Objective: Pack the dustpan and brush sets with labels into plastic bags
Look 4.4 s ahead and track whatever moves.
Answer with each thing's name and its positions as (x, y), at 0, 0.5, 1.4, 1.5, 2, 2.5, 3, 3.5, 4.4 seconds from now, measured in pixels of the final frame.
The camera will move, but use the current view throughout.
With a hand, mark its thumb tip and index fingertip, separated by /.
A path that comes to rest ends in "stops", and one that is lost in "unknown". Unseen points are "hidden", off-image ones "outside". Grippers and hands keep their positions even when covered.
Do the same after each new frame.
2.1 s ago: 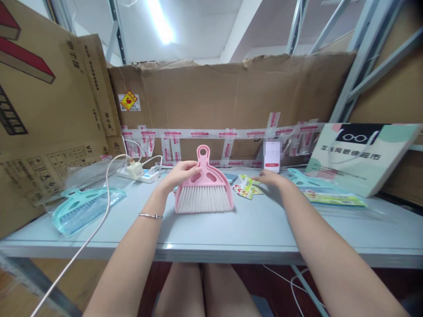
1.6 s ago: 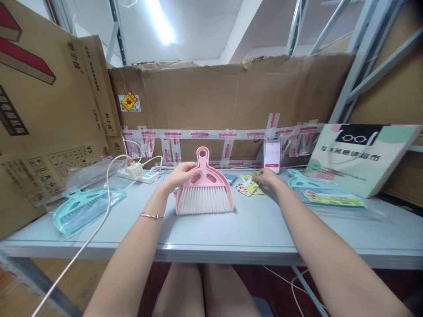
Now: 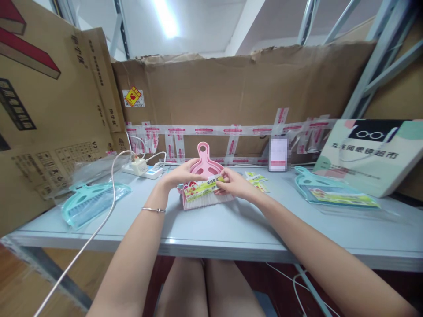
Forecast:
pink dustpan and brush set: (206, 180) (207, 179) (206, 157) (210, 161) (212, 167) (209, 169) (233, 151) (232, 155) (232, 209)
yellow-green paper label: (204, 188) (206, 188) (208, 161) (212, 166) (214, 169) (214, 171) (239, 152) (239, 154) (239, 207)
clear plastic bag: hidden hidden hidden hidden hidden hidden (187, 157) (188, 170) (208, 165)
left hand: (208, 179)/(207, 166) (205, 184)/(206, 161) (202, 163)/(191, 139) (206, 168)/(199, 146) (188, 155)/(184, 146) unknown
right hand: (214, 186)/(220, 179) (216, 189)/(223, 182) (223, 161)/(224, 160) (214, 167)/(216, 164) (215, 169)/(216, 166) (214, 170)/(216, 168) (237, 154)/(240, 148) (236, 155)/(238, 148) (240, 204)/(239, 197)

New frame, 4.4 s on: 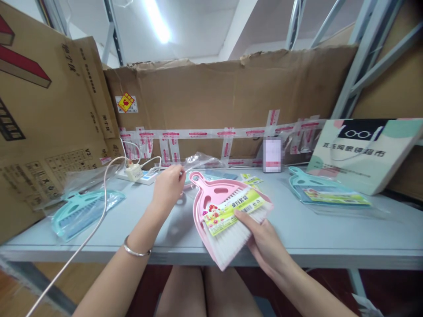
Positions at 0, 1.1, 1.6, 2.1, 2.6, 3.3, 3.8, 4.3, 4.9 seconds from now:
pink dustpan and brush set: (226, 214) (220, 197) (217, 194) (202, 194) (203, 197) (208, 189) (212, 183) (214, 187) (214, 190)
yellow-green paper label: (233, 211) (225, 202) (223, 201) (204, 199) (205, 197) (209, 192) (214, 188) (213, 190) (212, 198)
clear plastic bag: (202, 169) (208, 173) (207, 177) (199, 178) (202, 191) (210, 199) (214, 197) (215, 205) (216, 207)
left hand: (184, 173)/(186, 177) (181, 180)/(180, 171) (203, 197)/(203, 187) (194, 206)/(195, 191) (195, 206)/(196, 191) (198, 217)/(193, 181) (198, 204)/(190, 187) (194, 218)/(195, 192) (192, 210)/(194, 210)
right hand: (233, 209)/(233, 201) (224, 202)/(230, 193) (223, 200)/(228, 191) (226, 201)/(228, 211) (225, 201)/(227, 205) (227, 201)/(227, 198) (229, 198)/(232, 204) (231, 204)/(233, 209) (243, 219)/(236, 185)

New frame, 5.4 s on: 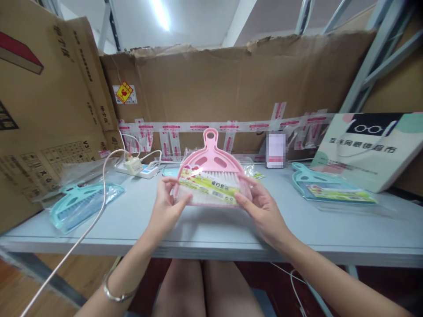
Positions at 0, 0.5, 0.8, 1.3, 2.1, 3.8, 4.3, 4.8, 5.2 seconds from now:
pink dustpan and brush set: (212, 173) (208, 166) (206, 173) (216, 173) hidden (329, 180) stops
yellow-green paper label: (210, 187) (208, 180) (206, 185) (216, 184) hidden (334, 183) stops
clear plastic bag: (213, 186) (210, 175) (209, 180) (218, 180) hidden (337, 189) stops
teal dustpan: (171, 173) (171, 173) (171, 173) (171, 173) (171, 173) (213, 178) (201, 175) (202, 174) (206, 179)
teal hand brush: hidden hidden hidden hidden (218, 174) hidden hidden hidden (247, 152)
left hand: (191, 193)/(180, 180) (194, 191)/(198, 174) (192, 195)/(197, 178) (195, 190)/(197, 169) (183, 167)/(177, 154) (203, 169)/(204, 168) (193, 170)/(193, 166) (194, 168)/(194, 165) (198, 172)/(200, 170)
right hand: (238, 191)/(238, 176) (230, 187)/(231, 172) (229, 192)/(230, 176) (236, 178)/(237, 171) unknown

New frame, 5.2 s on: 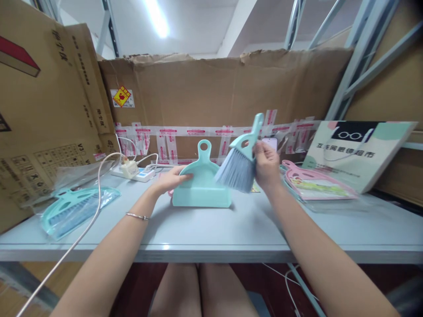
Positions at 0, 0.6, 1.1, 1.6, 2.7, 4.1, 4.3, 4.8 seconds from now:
teal dustpan: (202, 183) (205, 181) (206, 182) (206, 182) (206, 187) (203, 194) stops
teal hand brush: (242, 157) (206, 180) (205, 180) (206, 181) (206, 188) (202, 193) stops
yellow-green paper label: (249, 181) (249, 181) (249, 181) (249, 181) (249, 181) hidden (247, 179) (235, 177)
left hand: (195, 176)/(197, 174) (203, 178)/(200, 174) (206, 186)/(201, 176) (203, 187)/(202, 173) (204, 170)/(198, 177) (203, 173)/(195, 182) stops
right hand: (255, 144)/(247, 150) (217, 171)/(215, 170) (218, 171)/(218, 170) (212, 173)/(210, 169) (209, 170)/(206, 174) unknown

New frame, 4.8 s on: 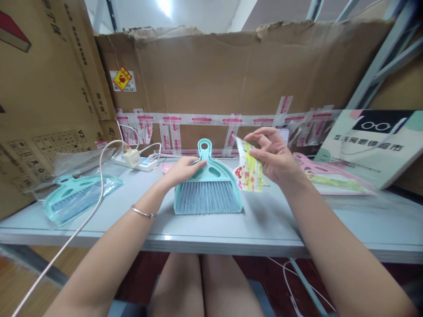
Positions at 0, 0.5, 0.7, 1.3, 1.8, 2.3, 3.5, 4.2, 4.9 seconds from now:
teal dustpan: (208, 184) (205, 180) (202, 176) (202, 168) (204, 167) (207, 168) (210, 162) (235, 150) (226, 202)
teal hand brush: (207, 183) (205, 180) (202, 176) (202, 168) (204, 167) (207, 168) (209, 162) (234, 150) (225, 202)
yellow-green paper label: (249, 166) (206, 170) (205, 174) (205, 168) (206, 170) (210, 170) (211, 165) (238, 150) (230, 201)
clear plastic bag: hidden hidden hidden hidden hidden hidden (84, 155) (176, 173) (191, 166)
left hand: (209, 162)/(199, 172) (201, 157)/(196, 168) (198, 154)/(193, 165) (196, 148)/(194, 160) (200, 171)/(198, 161) (203, 171)/(200, 160) (81, 146)/(74, 148) (154, 173)/(168, 172) (177, 164)/(177, 170)
right hand: (247, 150)/(251, 136) (220, 171)/(214, 167) (214, 179)/(206, 180) (207, 189)/(203, 179) (219, 171)/(219, 163) (221, 164)/(219, 165) (224, 164)/(221, 162) (250, 155)/(249, 149) (245, 194)/(240, 188)

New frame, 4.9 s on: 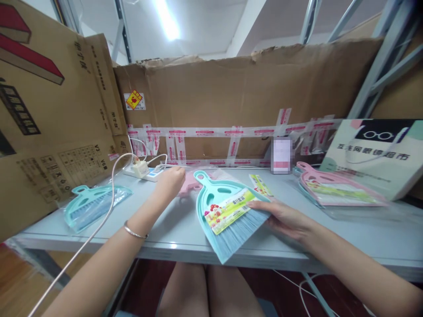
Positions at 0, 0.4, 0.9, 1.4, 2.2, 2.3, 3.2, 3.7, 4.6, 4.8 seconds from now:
teal dustpan: (228, 211) (220, 204) (216, 193) (212, 194) (208, 191) (207, 192) (208, 191) (208, 193) (216, 196) (214, 194)
teal hand brush: (227, 211) (219, 204) (215, 193) (211, 194) (208, 191) (207, 192) (207, 191) (208, 193) (215, 196) (214, 194)
yellow-green paper label: (231, 210) (222, 203) (218, 192) (214, 195) (211, 190) (210, 191) (211, 190) (210, 191) (218, 185) (218, 185)
clear plastic bag: (195, 176) (201, 181) (205, 176) (206, 177) (202, 177) (202, 178) (204, 179) (208, 187) (217, 189) (216, 188)
left hand: (182, 175)/(182, 180) (192, 183)/(190, 189) (193, 186)/(193, 190) (198, 186)/(195, 173) (190, 183)/(195, 183) (193, 187)/(196, 184) (197, 196)/(195, 185) (195, 191)/(198, 188) (207, 212)/(209, 185) (204, 211)/(203, 187)
right hand: (246, 204)/(241, 199) (235, 202)/(234, 198) (231, 197)/(230, 194) (227, 198)/(225, 195) (227, 197)/(225, 191) (226, 197)/(224, 192) (230, 201)/(227, 195) (231, 195)/(234, 206) (232, 192)/(232, 195) (234, 193)/(231, 195)

